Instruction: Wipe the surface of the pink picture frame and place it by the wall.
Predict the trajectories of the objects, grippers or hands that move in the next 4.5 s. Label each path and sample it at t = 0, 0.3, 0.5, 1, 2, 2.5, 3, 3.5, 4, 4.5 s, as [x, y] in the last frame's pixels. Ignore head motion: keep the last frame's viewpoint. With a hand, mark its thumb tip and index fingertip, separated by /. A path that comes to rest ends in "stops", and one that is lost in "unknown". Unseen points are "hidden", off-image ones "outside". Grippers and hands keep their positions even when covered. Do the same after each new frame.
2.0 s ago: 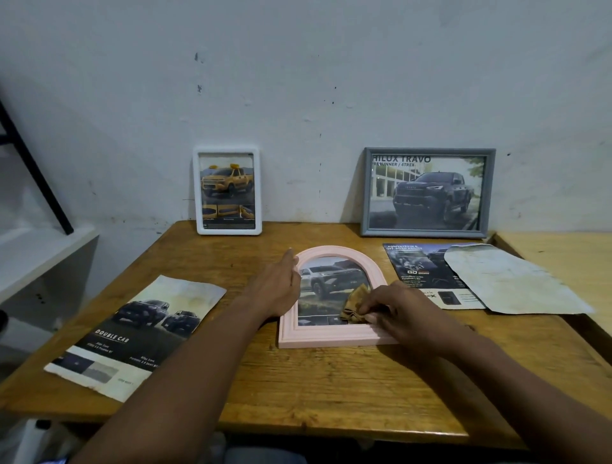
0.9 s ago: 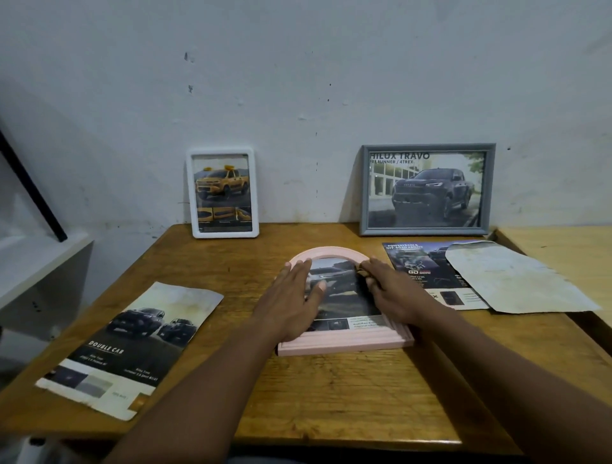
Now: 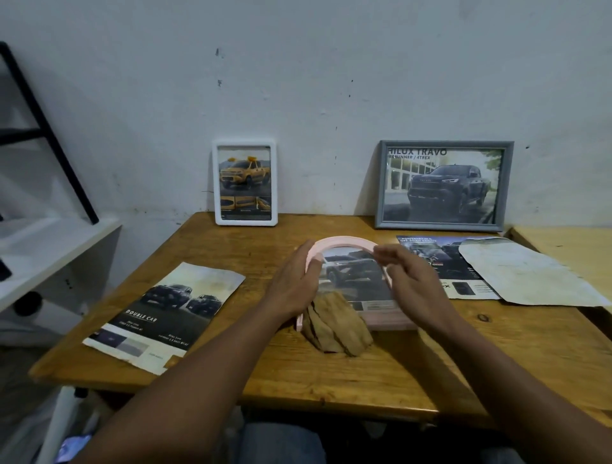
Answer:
pink arched picture frame: [352, 282] [349, 281] [349, 281] [350, 280] [353, 283] [354, 282] [354, 279] [352, 275] [334, 206] [328, 179]
brown wiping cloth: [336, 323] [348, 331] [337, 321] [327, 261] [341, 248] [434, 275] [460, 335] stops
left hand: [318, 253]/[313, 238] [351, 338]/[353, 301] [325, 321]/[332, 293] [322, 265]/[315, 245] [326, 267]/[317, 242] [324, 261]/[311, 246] [315, 272]/[301, 256] [311, 268]/[301, 247] [296, 211]/[289, 170] [299, 186]/[294, 150]
right hand: [391, 262]/[373, 246] [372, 273]/[377, 266] [371, 276]/[381, 260] [370, 277]/[382, 257] [352, 246]/[348, 237] [430, 271]/[438, 269] [388, 279]/[398, 270] [383, 273]/[398, 254] [382, 216]/[379, 197] [365, 193]/[363, 175]

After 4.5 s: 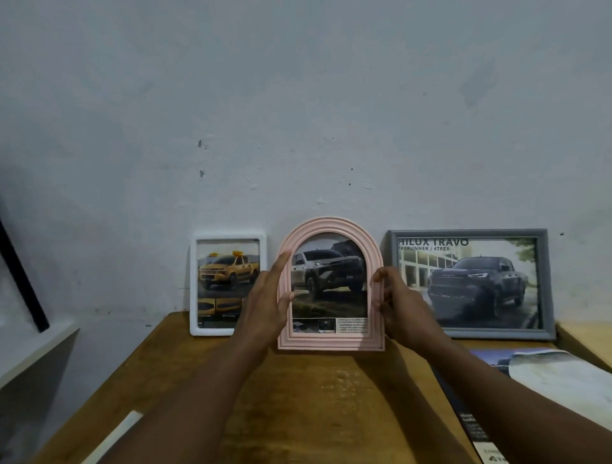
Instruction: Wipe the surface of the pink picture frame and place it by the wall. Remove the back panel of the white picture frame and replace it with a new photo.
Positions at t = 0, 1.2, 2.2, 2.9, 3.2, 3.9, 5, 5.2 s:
white picture frame: [229, 284] [225, 286] [233, 310] outside outside outside outside outside
yellow truck photo with SAFETY page on reverse: [229, 284] [226, 285] [238, 307] [451, 449] hidden hidden hidden hidden
left hand: [293, 291]/[286, 248] [205, 300]/[186, 270] [185, 310]/[180, 293] [336, 335]/[339, 325] [343, 312]/[351, 314] [333, 433]/[315, 393] [360, 436]/[313, 372] [348, 426]/[303, 366]
right hand: [377, 300]/[373, 278] [257, 306]/[260, 282] [280, 317]/[273, 292] [439, 382]/[428, 331] [352, 413]/[366, 380] [380, 451]/[391, 416] [393, 377]/[409, 370] [389, 389]/[410, 367]

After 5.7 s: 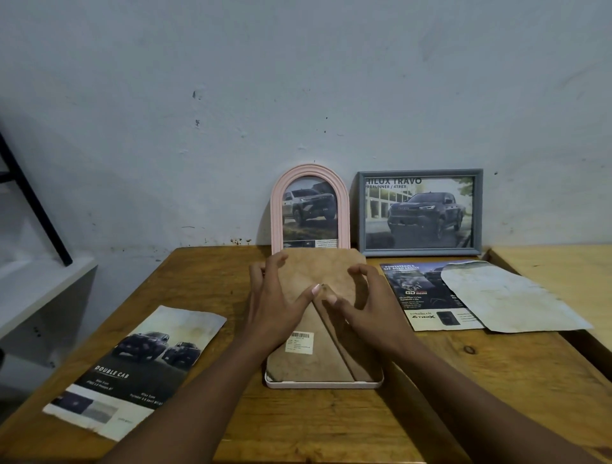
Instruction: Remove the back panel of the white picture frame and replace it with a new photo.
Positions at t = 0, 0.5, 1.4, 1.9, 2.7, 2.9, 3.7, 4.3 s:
brown back panel with stand: [323, 315] [393, 213] [414, 315] [421, 313] stops
yellow truck photo with SAFETY page on reverse: hidden [321, 327] [321, 327] [321, 327] [318, 327] [320, 328] [329, 285] [519, 293]
left hand: [319, 284]/[288, 252] [376, 232]/[350, 193] [394, 310]/[381, 292] [320, 298]/[315, 271] [287, 324]/[284, 297] [288, 324]/[286, 300] [316, 286]/[297, 249] [482, 281]/[467, 261]
right hand: [331, 295]/[349, 265] [403, 219]/[425, 176] [421, 296]/[424, 290] [330, 277]/[333, 263] [295, 305]/[324, 281] [316, 296]/[341, 278] [330, 246]/[344, 225] [502, 264]/[506, 248]

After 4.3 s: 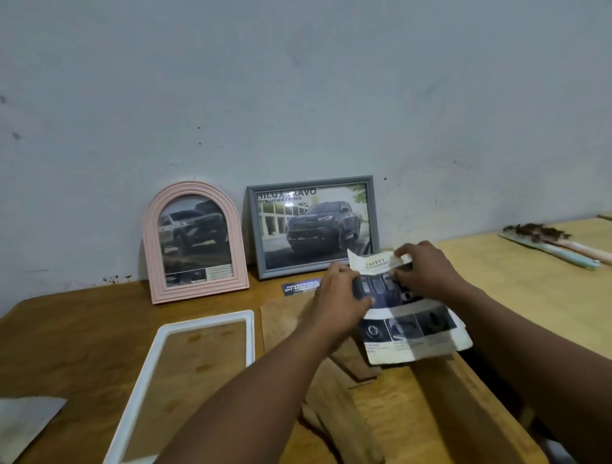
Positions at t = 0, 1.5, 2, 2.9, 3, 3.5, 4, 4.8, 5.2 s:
brown back panel with stand: [311, 340] [311, 340] [311, 340] [311, 340] [311, 340] [313, 346] [289, 318] [201, 379] [204, 374]
Double Cab truck photo: [21, 426] outside [113, 382] [197, 381] [198, 379] [209, 372] [209, 370] hidden hidden
left hand: [372, 297]/[359, 275] outside [65, 370]/[61, 339] [157, 388]/[170, 352] [157, 386]/[171, 352] [168, 378]/[180, 348] [167, 379]/[169, 344] [148, 365]/[156, 338] [174, 362]/[177, 333]
right hand: [393, 274]/[396, 256] outside/[14, 398] [143, 329]/[136, 291] [211, 353]/[223, 331] [209, 351]/[222, 331] [294, 330]/[306, 309] [285, 301]/[294, 292] [188, 352]/[208, 335] [205, 341]/[222, 331]

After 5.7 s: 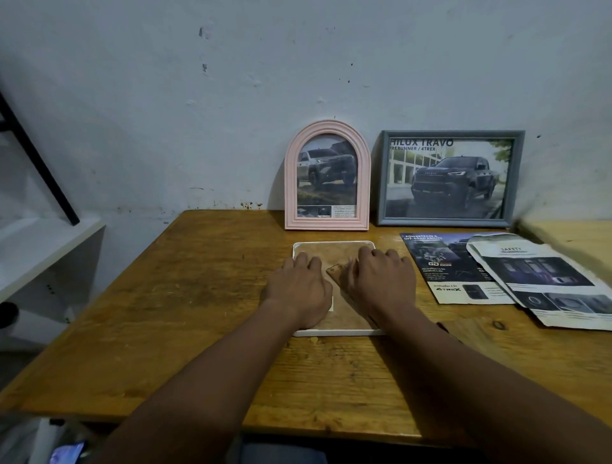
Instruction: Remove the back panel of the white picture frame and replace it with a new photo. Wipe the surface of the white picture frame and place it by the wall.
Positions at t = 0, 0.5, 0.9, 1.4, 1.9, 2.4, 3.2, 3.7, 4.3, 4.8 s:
brown wiping cloth: [473, 342] [473, 342] [473, 342] [473, 342] [473, 342] [473, 342] [457, 336] [356, 247] [304, 260] [342, 253]
white picture frame: [338, 287] [338, 287] [346, 283] [359, 240] [337, 269] [338, 289] [345, 293] [337, 284] stops
Double Cab truck photo: hidden hidden hidden hidden [334, 268] [334, 285] [340, 285] [337, 284] [338, 289] [340, 284]
left hand: [328, 276]/[317, 257] [333, 279]/[316, 252] [337, 276]/[321, 258] [336, 198]/[353, 221] [300, 256]/[299, 233] [316, 282]/[301, 260] [315, 281]/[301, 260] [295, 255]/[293, 244] [300, 270]/[293, 230] [298, 268]/[295, 241]
right hand: [351, 259]/[363, 264] [356, 268]/[361, 261] [375, 258]/[379, 250] [404, 180]/[392, 175] [359, 249]/[364, 238] [361, 276]/[366, 264] [448, 334]/[459, 316] [348, 236]/[349, 232] [314, 266]/[299, 254] [346, 269]/[345, 252]

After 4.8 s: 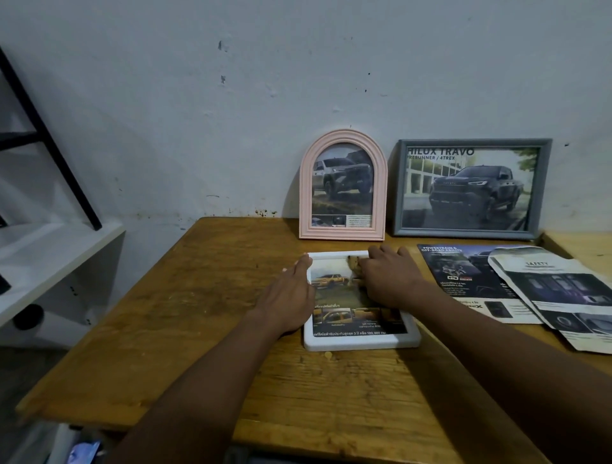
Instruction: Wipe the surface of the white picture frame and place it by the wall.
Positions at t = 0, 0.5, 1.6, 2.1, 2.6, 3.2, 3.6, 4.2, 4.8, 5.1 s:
brown wiping cloth: [358, 265] [319, 292] [368, 311] [335, 328] [391, 308] [370, 254] [392, 305] [324, 341] [362, 373] [332, 359]
left hand: [313, 280]/[310, 252] [309, 282]/[307, 252] [307, 280]/[308, 253] [307, 281]/[307, 253] [308, 281]/[309, 254] [332, 282]/[320, 257] [330, 279]/[315, 257] [320, 274]/[311, 256] [363, 364]/[368, 330] [327, 346]/[328, 322]
right hand: [361, 282]/[361, 263] [321, 294]/[311, 286] [376, 317]/[367, 299] [341, 327]/[320, 319] [400, 303]/[382, 304] [377, 265]/[373, 262] [401, 317]/[388, 292] [330, 357]/[316, 321] [372, 289]/[376, 275] [371, 291]/[375, 274]

